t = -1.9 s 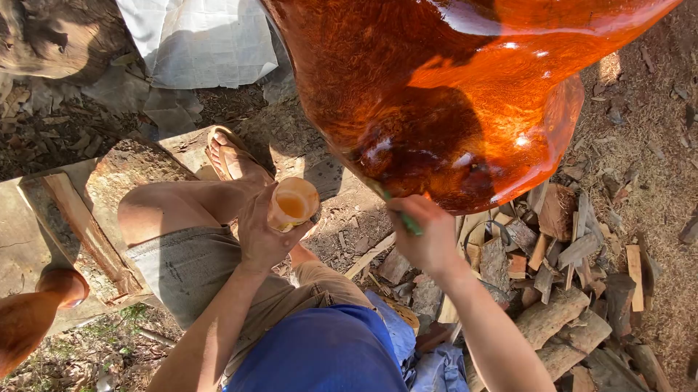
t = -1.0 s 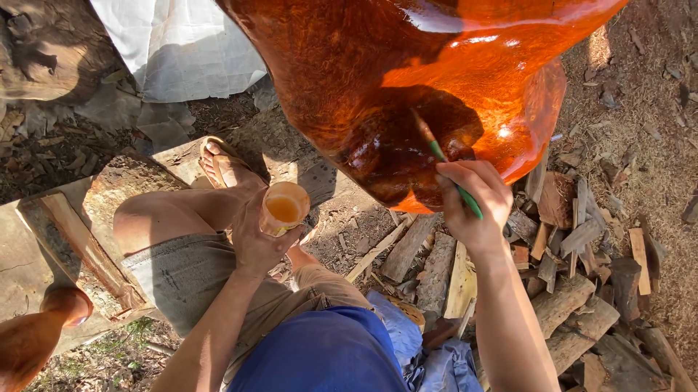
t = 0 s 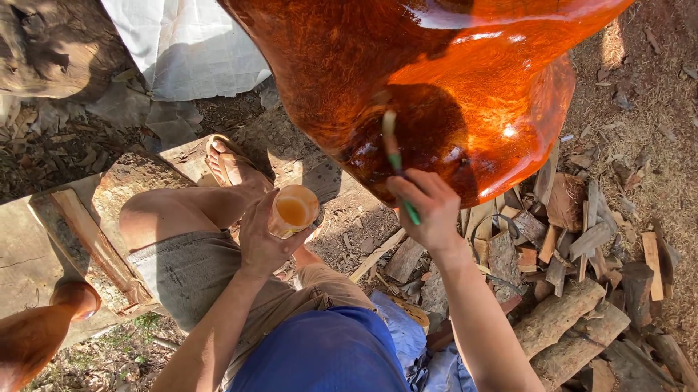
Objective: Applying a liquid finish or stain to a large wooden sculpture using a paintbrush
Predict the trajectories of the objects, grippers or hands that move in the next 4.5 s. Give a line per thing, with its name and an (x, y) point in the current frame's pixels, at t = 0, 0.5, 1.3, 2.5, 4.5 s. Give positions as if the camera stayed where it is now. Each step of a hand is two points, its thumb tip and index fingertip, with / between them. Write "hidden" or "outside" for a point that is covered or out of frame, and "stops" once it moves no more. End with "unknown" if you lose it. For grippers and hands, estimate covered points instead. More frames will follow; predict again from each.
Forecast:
small plastic cup with yellow label: (293, 211) (287, 218) (256, 237) (253, 245) (152, 310)
green-handled paintbrush: (397, 166) (415, 158) (405, 149) (321, 272) (152, 300)
left hand: (309, 228)/(277, 191) (301, 236)/(269, 198) (278, 247)/(233, 223) (273, 257)/(232, 227) (166, 304)/(141, 300)
right hand: (399, 191)/(388, 188) (414, 184)/(405, 183) (409, 194)/(390, 186) (343, 288)/(342, 274) (179, 283)/(177, 263)

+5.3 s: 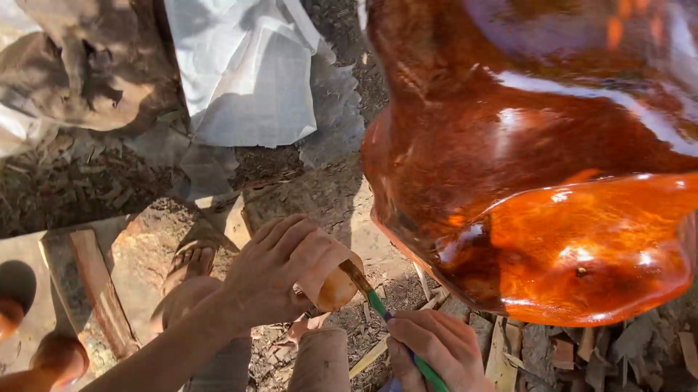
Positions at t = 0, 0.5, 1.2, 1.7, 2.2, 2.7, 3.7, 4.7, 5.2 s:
small plastic cup with yellow label: (333, 279) (306, 268) (203, 221) (206, 240) (196, 239) (196, 237) (210, 236) (199, 234) (233, 240)
green-handled paintbrush: (382, 308) (422, 341) (358, 321) (356, 321) (338, 308) (347, 305) (398, 287) (356, 315) (390, 312)
left hand: (335, 302)/(328, 239) (313, 305)/(294, 224) (211, 260)/(195, 192) (209, 276)/(202, 219) (201, 272)/(186, 216) (197, 268)/(191, 212) (211, 267)/(205, 219) (203, 270)/(193, 216) (231, 273)/(235, 227)
right hand: (390, 342)/(386, 323) (442, 390)/(448, 376) (350, 383)/(342, 345) (341, 379)/(335, 348) (317, 353)/(316, 341) (315, 329)/(322, 338) (392, 316)/(380, 310) (345, 341)/(342, 328) (389, 341)/(396, 334)

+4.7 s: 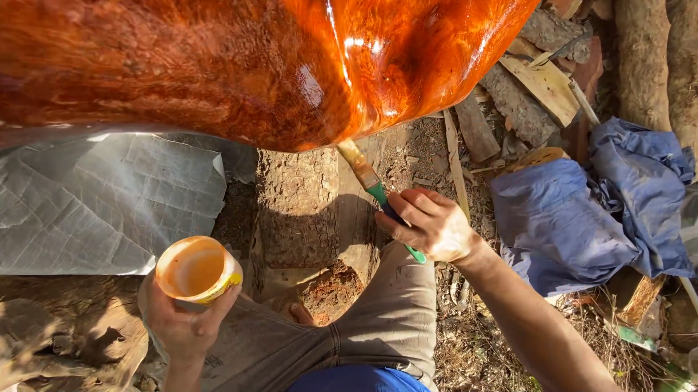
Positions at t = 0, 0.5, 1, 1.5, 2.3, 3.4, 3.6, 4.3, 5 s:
small plastic cup with yellow label: (197, 271) (226, 246) (224, 251) (266, 285) (312, 233) (275, 223) (283, 224) (303, 181) (249, 220)
green-handled paintbrush: (378, 195) (402, 165) (430, 160) (431, 159) (450, 170) (385, 224) (376, 209) (364, 199) (445, 210)
left hand: (236, 286)/(175, 266) (257, 267)/(214, 236) (261, 265)/(204, 244) (308, 291)/(242, 270) (333, 263)/(305, 208) (267, 245)/(253, 208) (292, 239)/(260, 203) (318, 202)/(271, 163) (274, 237)/(221, 209)
right hand: (390, 222)/(378, 216) (424, 188)/(423, 177) (455, 182)/(451, 172) (444, 176)/(435, 179) (437, 196)/(439, 191) (401, 251)/(408, 242) (383, 226)/(388, 220) (369, 208)/(380, 205) (471, 239)/(447, 215)

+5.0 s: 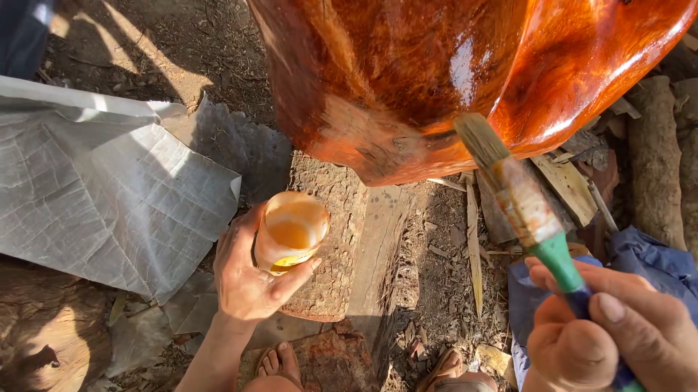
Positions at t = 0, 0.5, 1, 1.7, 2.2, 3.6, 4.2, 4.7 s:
small plastic cup with yellow label: (291, 232) (282, 249) (289, 258) (291, 260) (295, 264) (284, 252) (292, 251) (293, 246)
green-handled paintbrush: (556, 261) (471, 216) (477, 214) (454, 226) (419, 201) (529, 227) (514, 154) (440, 110)
left hand: (314, 260)/(265, 210) (302, 273)/(257, 229) (307, 281)/(268, 236) (302, 282)/(271, 238) (309, 288)/(277, 241) (305, 275)/(265, 228) (316, 270)/(279, 228) (312, 266)/(277, 220)
right hand: (604, 302)/(552, 270) (480, 237)/(481, 236) (475, 240)/(488, 238) (439, 263)/(454, 239) (427, 226)/(427, 232) (561, 322)/(576, 286) (478, 279)/(562, 207) (424, 211)/(471, 181)

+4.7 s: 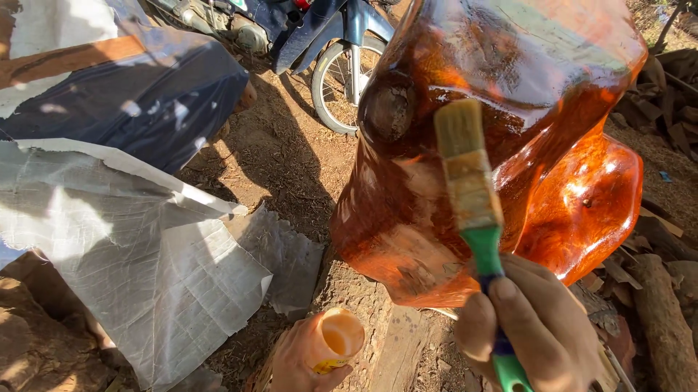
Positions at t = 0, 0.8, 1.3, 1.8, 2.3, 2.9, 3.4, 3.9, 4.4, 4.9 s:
small plastic cup with yellow label: (334, 341) (340, 342) (337, 344) (348, 352) (352, 347) (413, 304) (355, 309) (337, 328) (338, 332) (341, 338)
green-handled paintbrush: (484, 248) (470, 288) (563, 280) (478, 317) (424, 341) (442, 310) (428, 312) (420, 310) (428, 300) (419, 298)
left hand: (347, 364)/(325, 314) (356, 367)/(330, 314) (354, 370)/(327, 321) (359, 378)/(337, 328) (360, 370)/(343, 321) (415, 331)/(398, 281) (364, 331)/(340, 292) (351, 352)/(323, 311) (350, 356)/(324, 314) (354, 361)/(327, 320)
right hand: (474, 298)/(501, 282) (468, 324)/(466, 305) (540, 319)/(546, 310) (662, 351)/(659, 332) (427, 366)/(422, 356) (455, 341)/(449, 328) (436, 342)/(429, 336) (429, 341)/(419, 332) (440, 328)/(432, 326) (428, 327)/(421, 324)

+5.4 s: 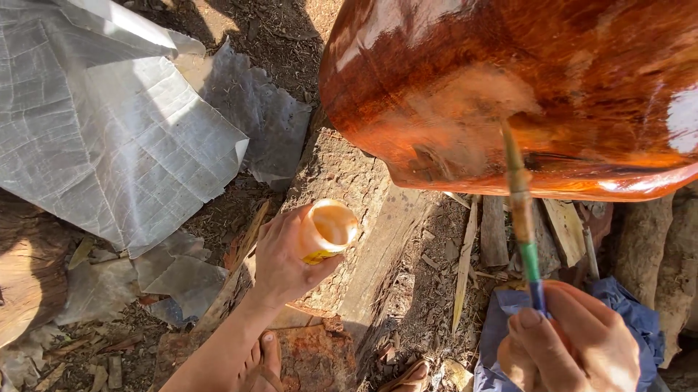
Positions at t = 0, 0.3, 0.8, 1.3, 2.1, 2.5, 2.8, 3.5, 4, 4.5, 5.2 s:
small plastic cup with yellow label: (327, 231) (328, 232) (332, 234) (326, 236) (319, 241) (319, 241) (315, 245) (312, 237) (299, 236) stops
green-handled paintbrush: (529, 259) (607, 259) (622, 283) (526, 238) (443, 211) (422, 206) (464, 210) (483, 214) (382, 176) (373, 168) (403, 198)
left hand: (342, 257)/(311, 207) (343, 260)/(312, 208) (346, 263)/(315, 212) (343, 262)/(311, 213) (332, 267)/(304, 219) (331, 270)/(304, 219) (329, 271)/(302, 222) (326, 265)/(296, 217) (314, 263)/(284, 218) stops
right hand: (521, 298)/(520, 322) (610, 312)/(583, 295) (646, 347)/(633, 329) (544, 295)/(551, 296) (452, 247)/(439, 241) (430, 233)/(420, 229) (461, 246)/(448, 239) (474, 253)/(459, 243) (384, 201)/(380, 201) (384, 197)/(375, 193) (404, 225)/(397, 223)

